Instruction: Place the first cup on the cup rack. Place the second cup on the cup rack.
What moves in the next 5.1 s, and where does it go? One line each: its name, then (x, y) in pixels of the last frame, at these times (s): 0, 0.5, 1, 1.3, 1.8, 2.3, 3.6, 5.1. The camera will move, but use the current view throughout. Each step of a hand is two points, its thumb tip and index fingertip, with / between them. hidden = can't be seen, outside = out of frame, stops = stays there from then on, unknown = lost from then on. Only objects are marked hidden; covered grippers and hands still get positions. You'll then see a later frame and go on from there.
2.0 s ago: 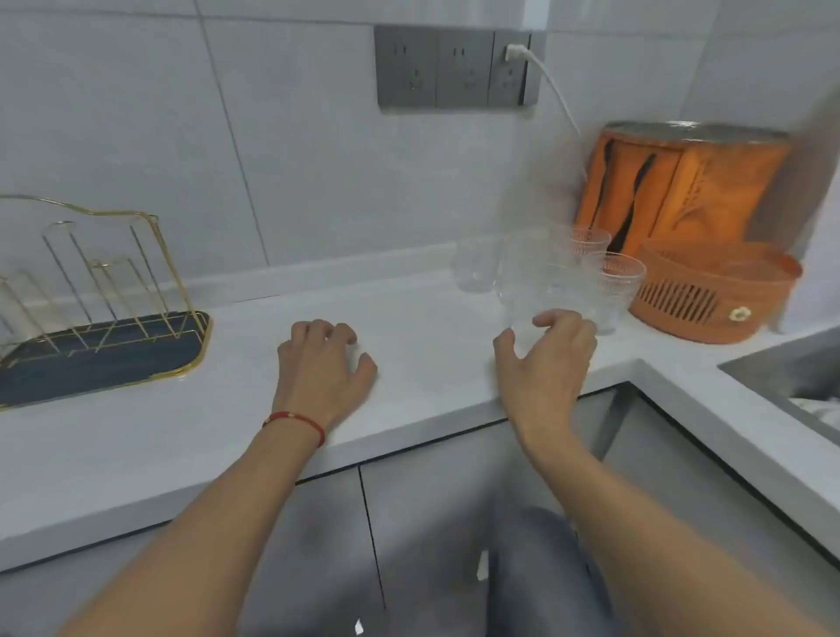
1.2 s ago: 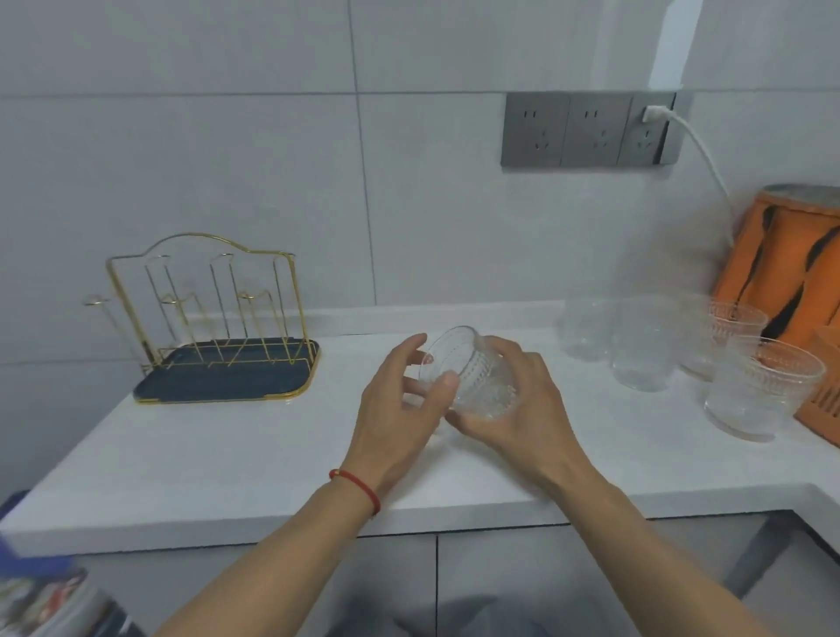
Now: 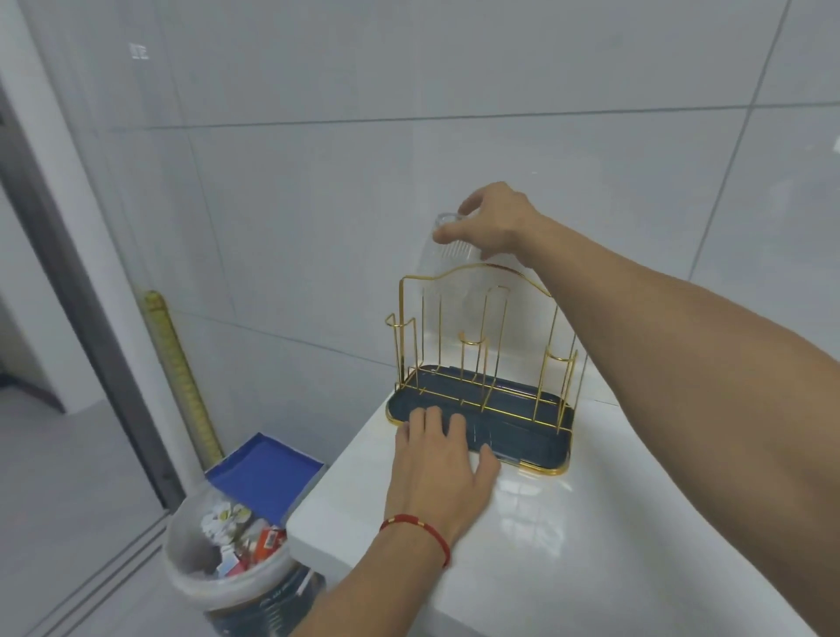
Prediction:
clear ribbed glass cup: (448, 256) (438, 307) stops
clear ribbed glass cup: outside outside outside outside outside outside (695, 246) (498, 322)
left hand: (483, 442)/(458, 436) (484, 444)/(461, 435) (487, 444)/(467, 439) (521, 456)/(511, 450) outside outside (513, 461)/(486, 433) (514, 459)/(491, 443)
right hand: (432, 235)/(460, 217) (426, 298)/(422, 277) (548, 219)/(524, 212) (760, 487)/(727, 475) outside outside (714, 229)/(729, 200) (664, 267)/(633, 254)

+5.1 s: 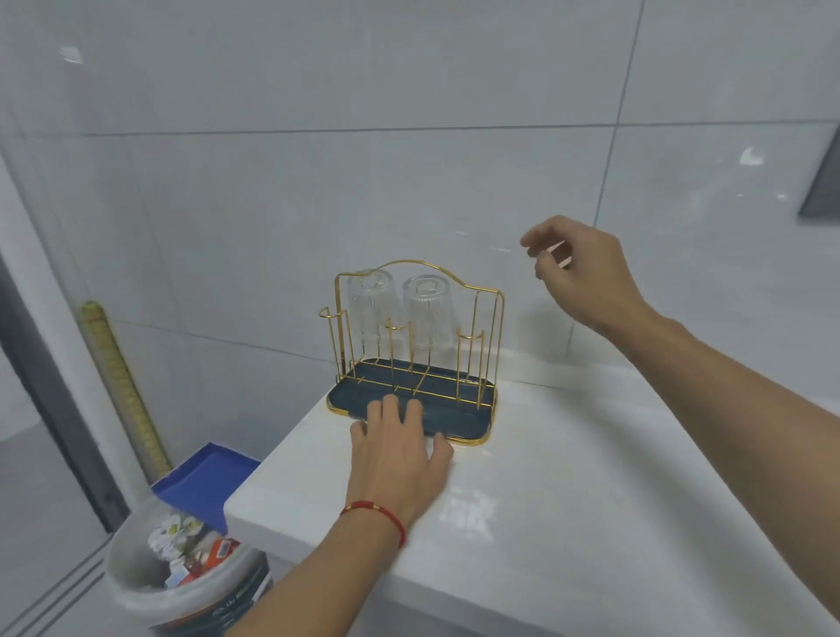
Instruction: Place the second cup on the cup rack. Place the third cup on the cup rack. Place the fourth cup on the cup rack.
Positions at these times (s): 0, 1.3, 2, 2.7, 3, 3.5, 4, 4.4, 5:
clear ribbed glass cup: hidden outside (689, 492) (557, 261) (507, 267) (480, 314) stops
left hand: (436, 431)/(419, 420) outside/(785, 512) (706, 499)/(642, 430) (489, 448)/(468, 429) (484, 448)/(468, 441) (482, 449)/(471, 444) (494, 454)/(480, 439) (744, 497)/(730, 457) (756, 523)/(756, 473)
right hand: (548, 257)/(524, 247) outside (712, 532)/(713, 443) (555, 249)/(588, 215) (497, 255)/(508, 222) (477, 307)/(472, 280) (635, 400)/(617, 367) outside outside

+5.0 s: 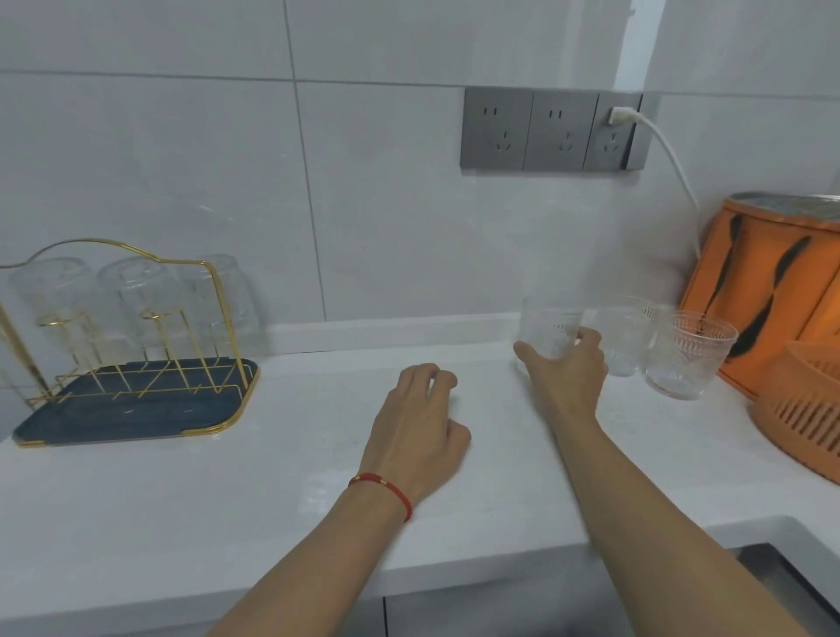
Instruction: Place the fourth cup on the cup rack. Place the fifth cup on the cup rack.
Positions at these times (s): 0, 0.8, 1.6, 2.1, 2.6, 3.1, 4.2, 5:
clear ribbed glass cup: (550, 330) (314, 389) outside outside stops
clear ribbed glass cup: (622, 335) (622, 335) (622, 335) (622, 335) (622, 335) (622, 335) (613, 331) (396, 370)
left hand: (450, 421)/(452, 381) (267, 390)/(269, 354) (157, 453)/(156, 424) (164, 450)/(157, 433) (155, 452)/(159, 436) (377, 397)/(376, 371) (489, 399)/(478, 374) (377, 349)/(348, 330)
right hand: (519, 342)/(572, 331) (348, 368)/(337, 346) outside outside outside (436, 355)/(424, 336) (574, 343)/(639, 348) (383, 412)/(410, 331)

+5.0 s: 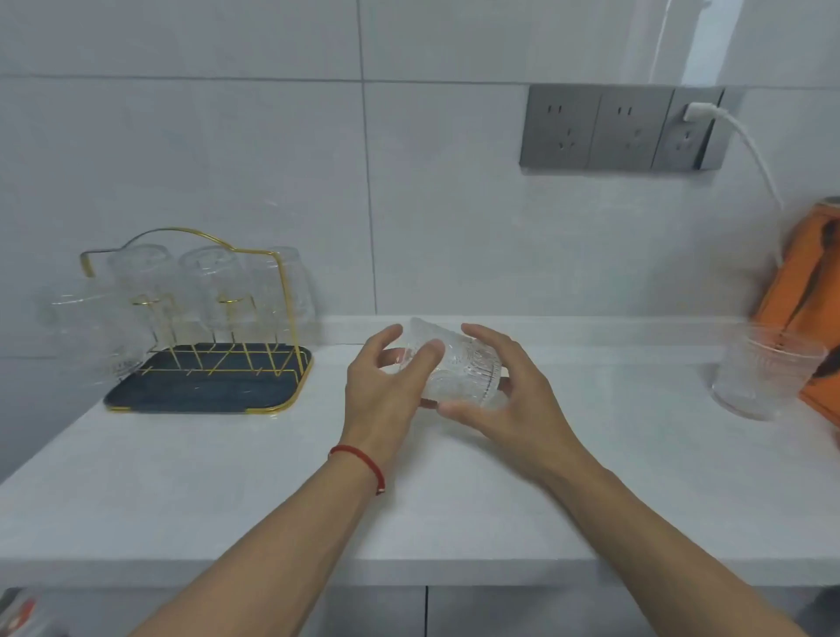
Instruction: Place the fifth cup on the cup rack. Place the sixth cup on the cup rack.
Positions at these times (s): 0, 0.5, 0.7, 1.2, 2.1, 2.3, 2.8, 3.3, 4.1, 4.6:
clear ribbed glass cup: (450, 365) (251, 291) (139, 248) (151, 322) (174, 335) stops
clear ribbed glass cup: (766, 373) (766, 373) (766, 373) (766, 373) (766, 373) (766, 373) (771, 362) (544, 378) (275, 268) (237, 319)
left hand: (435, 343)/(404, 323) (253, 416)/(254, 388) (271, 430)/(269, 392) (277, 435)/(272, 391) (392, 420)/(397, 394) (542, 427)/(546, 387) (595, 433)/(588, 384) (570, 377)/(513, 323) (302, 431)/(293, 408) (300, 439)/(289, 413)
right hand: (438, 404)/(466, 327) (277, 303)/(296, 237) (155, 232)/(197, 164) (105, 288)/(144, 252) (569, 379)/(561, 352) (678, 383)/(735, 376) (715, 366)/(805, 388) (507, 417)/(550, 344) (275, 252)/(291, 191) (208, 298)/(229, 261)

